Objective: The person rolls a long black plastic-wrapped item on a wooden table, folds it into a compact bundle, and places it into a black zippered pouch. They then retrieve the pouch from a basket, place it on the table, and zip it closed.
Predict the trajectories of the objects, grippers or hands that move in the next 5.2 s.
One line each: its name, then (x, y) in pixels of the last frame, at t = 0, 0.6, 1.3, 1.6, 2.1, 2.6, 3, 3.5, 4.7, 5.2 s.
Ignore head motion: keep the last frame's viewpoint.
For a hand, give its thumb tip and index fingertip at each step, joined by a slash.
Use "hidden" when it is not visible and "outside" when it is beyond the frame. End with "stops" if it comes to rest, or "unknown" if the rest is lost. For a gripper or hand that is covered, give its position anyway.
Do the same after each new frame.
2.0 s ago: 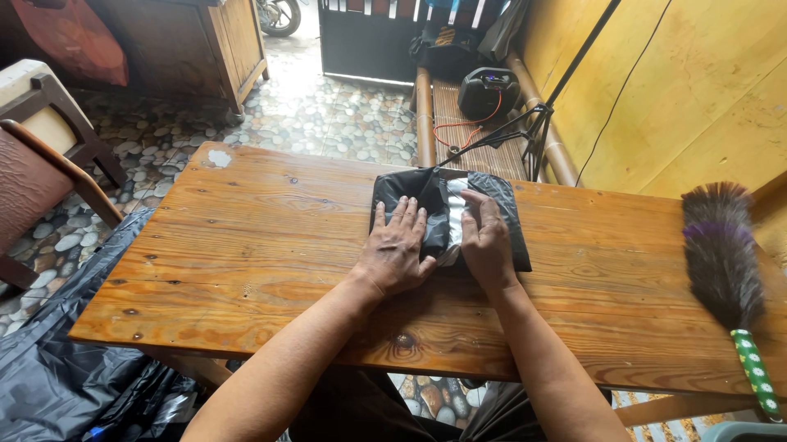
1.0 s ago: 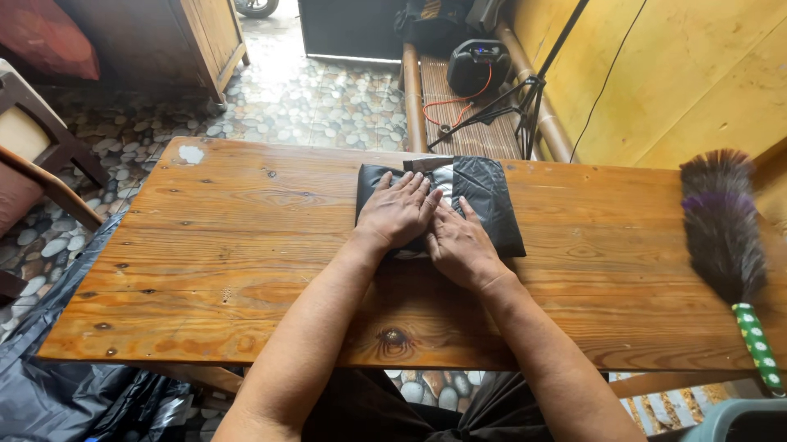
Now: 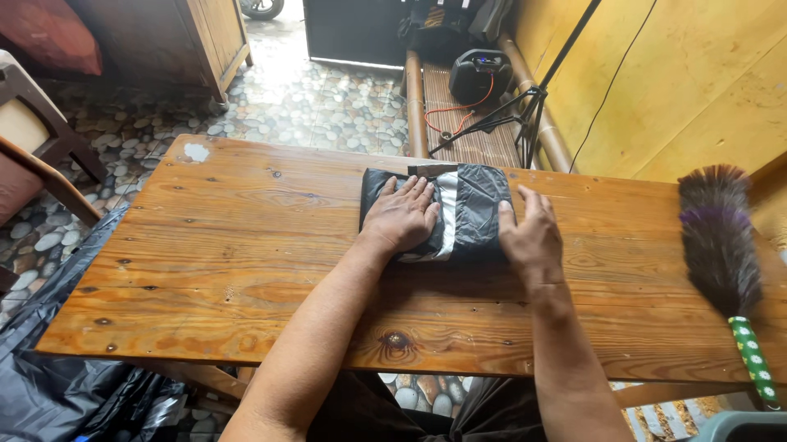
left hand: (441, 203)/(431, 187) (440, 206)/(431, 174) (452, 212)/(435, 174) (448, 208)/(428, 171) (445, 212)/(425, 183) (444, 209)/(423, 182) (445, 206)/(423, 181) (446, 208)/(423, 178) (444, 223)/(424, 187) (445, 222)/(423, 188)
right hand: (503, 207)/(517, 188) (490, 221)/(518, 216) (492, 219)/(518, 215) (492, 219)/(517, 214) (494, 217)/(520, 213) (484, 233)/(502, 198) (498, 264)/(496, 207) (506, 258)/(492, 205) (453, 211)/(460, 191) (451, 213)/(459, 195)

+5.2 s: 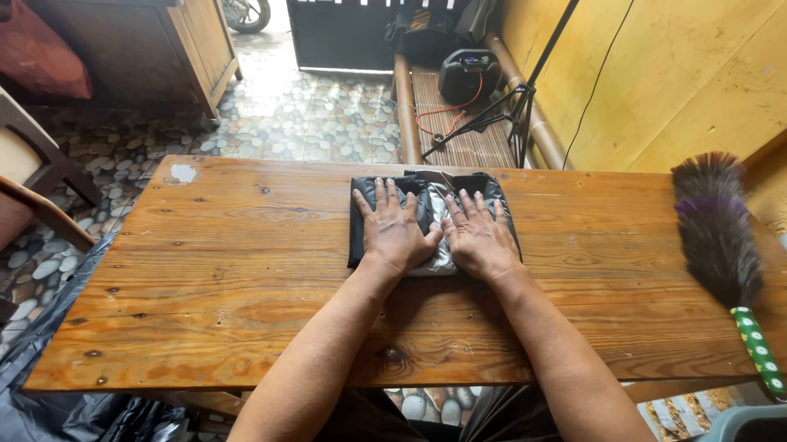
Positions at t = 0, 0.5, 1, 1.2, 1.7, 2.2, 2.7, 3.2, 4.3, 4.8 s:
folded black raincoat with silver stripe: (435, 222) (434, 218) (432, 217) (434, 212) (414, 205) (386, 204) (387, 213) (434, 200) (445, 199) (461, 220)
left hand: (435, 229)/(411, 196) (435, 214)/(407, 195) (417, 231)/(411, 210) (418, 233)/(412, 210) (415, 233)/(408, 215) (376, 177)/(363, 185) (385, 183)/(351, 180) (406, 180)/(402, 192) (426, 202)/(408, 192) (450, 232)/(425, 200)
right hand: (440, 220)/(448, 201) (492, 223)/(520, 218) (477, 236)/(520, 225) (479, 215)/(513, 213) (409, 238)/(436, 200) (393, 265)/(378, 212) (411, 223)/(428, 201) (420, 198)/(445, 203) (439, 226)/(465, 198) (471, 192)/(504, 190)

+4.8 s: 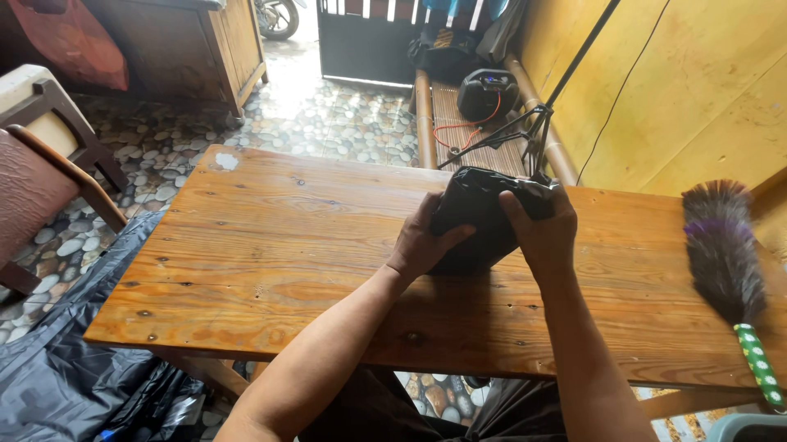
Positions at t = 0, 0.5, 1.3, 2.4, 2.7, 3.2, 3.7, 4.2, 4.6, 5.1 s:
folded black raincoat with silver stripe: (486, 220) (470, 218) (471, 230) (532, 214) (534, 222) (528, 222) (513, 225) (500, 233) (485, 230) (482, 240)
left hand: (474, 229)/(452, 200) (477, 237)/(456, 206) (463, 267)/(455, 232) (476, 241)/(481, 209) (485, 242)/(494, 216) (474, 226)/(467, 189) (480, 210)/(469, 200) (462, 201)/(448, 215) (465, 196)/(444, 210) (487, 231)/(454, 190)
right hand: (497, 194)/(528, 195) (447, 216)/(483, 140) (441, 201)/(473, 185) (580, 154)/(583, 181) (583, 164)/(582, 190) (584, 167)/(580, 194) (576, 172)/(562, 197) (561, 191)/(550, 213) (530, 201)/(572, 166) (479, 231)/(496, 210)

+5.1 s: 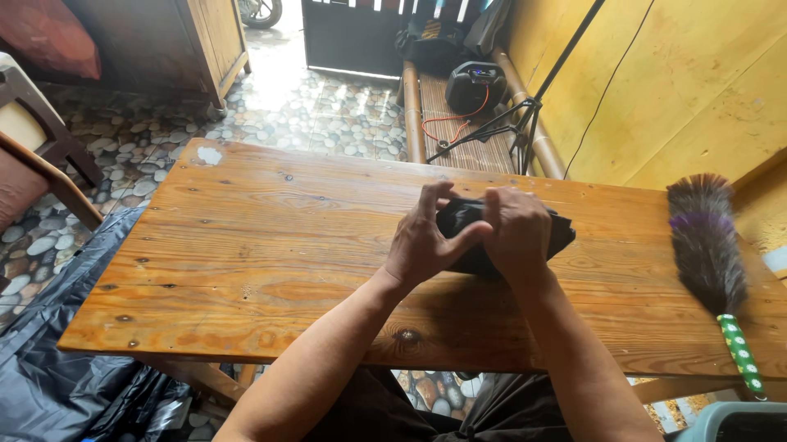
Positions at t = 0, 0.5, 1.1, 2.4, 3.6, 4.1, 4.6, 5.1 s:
folded black raincoat with silver stripe: (477, 239) (493, 222) (494, 229) (489, 231) (486, 247) (478, 248) (471, 248) (469, 247)
left hand: (483, 230)/(449, 188) (494, 251)/(458, 177) (499, 247)/(471, 210) (483, 216)/(469, 195) (478, 231)/(467, 181) (475, 218)/(473, 204) (462, 212)/(459, 208) (466, 218)/(444, 203)
right hand: (474, 230)/(490, 208) (579, 198)/(525, 217) (579, 187)/(518, 201) (559, 195)/(518, 177) (469, 223)/(496, 212) (461, 231)/(486, 215) (477, 230)/(500, 212) (470, 216)/(489, 209)

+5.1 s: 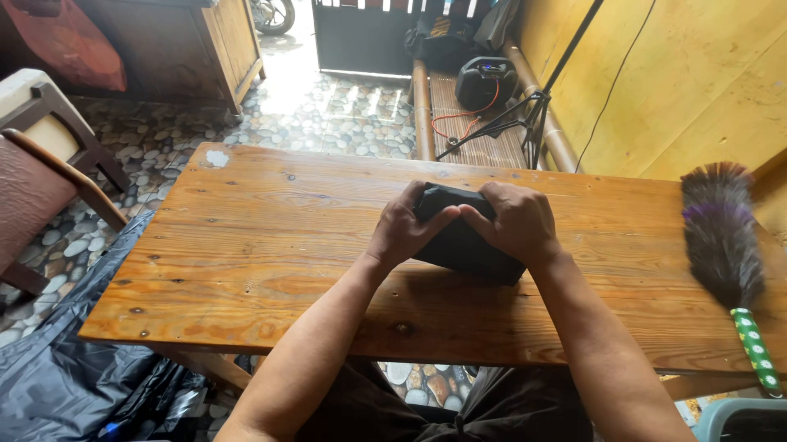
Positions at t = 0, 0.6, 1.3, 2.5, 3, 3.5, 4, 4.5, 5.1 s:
folded black raincoat with silver stripe: (462, 239) (455, 248) (443, 246) (453, 250) (466, 250) (466, 255) (463, 258) (459, 253) (460, 247)
left hand: (457, 211)/(436, 196) (436, 195)/(421, 213) (428, 194)/(415, 217) (434, 185)/(435, 199) (446, 211)/(451, 184) (436, 218)/(446, 194) (437, 223)/(445, 204) (433, 208)/(441, 193) (452, 193)/(447, 199)
right hand: (462, 209)/(484, 202) (444, 186)/(454, 200) (446, 199)/(452, 213) (453, 186)/(448, 192) (478, 183)/(476, 215) (466, 192)/(458, 206) (462, 194)/(458, 213) (458, 196)/(464, 213) (458, 193)/(474, 211)

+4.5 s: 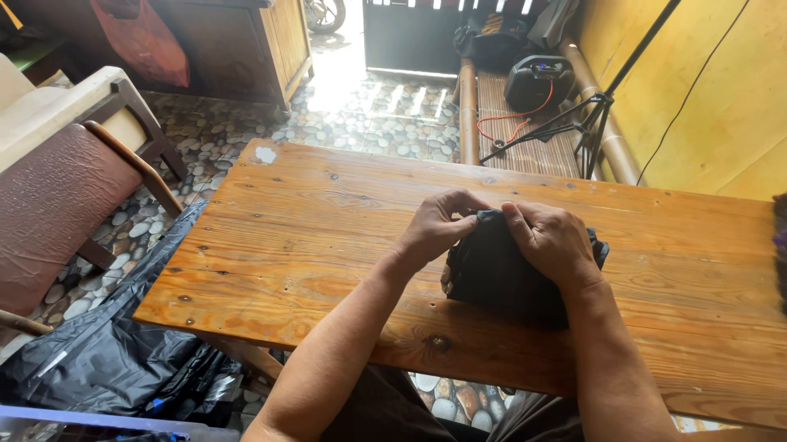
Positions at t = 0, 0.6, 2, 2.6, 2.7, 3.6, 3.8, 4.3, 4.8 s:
folded black raincoat with silver stripe: (504, 268) (506, 262) (506, 258) (505, 258) (508, 258) (485, 258) (481, 260) (457, 265) (455, 264)
left hand: (479, 218)/(489, 202) (501, 204)/(495, 209) (492, 193)/(477, 219) (483, 184)/(473, 211) (485, 183)/(475, 209) (447, 247)/(435, 236) (446, 241)/(440, 244) (433, 263)/(397, 224) (437, 261)/(401, 230)
right hand: (508, 207)/(513, 225) (507, 203)/(524, 224) (504, 195)/(522, 218) (489, 199)/(491, 193) (490, 195)/(501, 200) (458, 189)/(467, 210) (454, 192)/(461, 214) (416, 207)/(427, 224) (413, 213)/(425, 229)

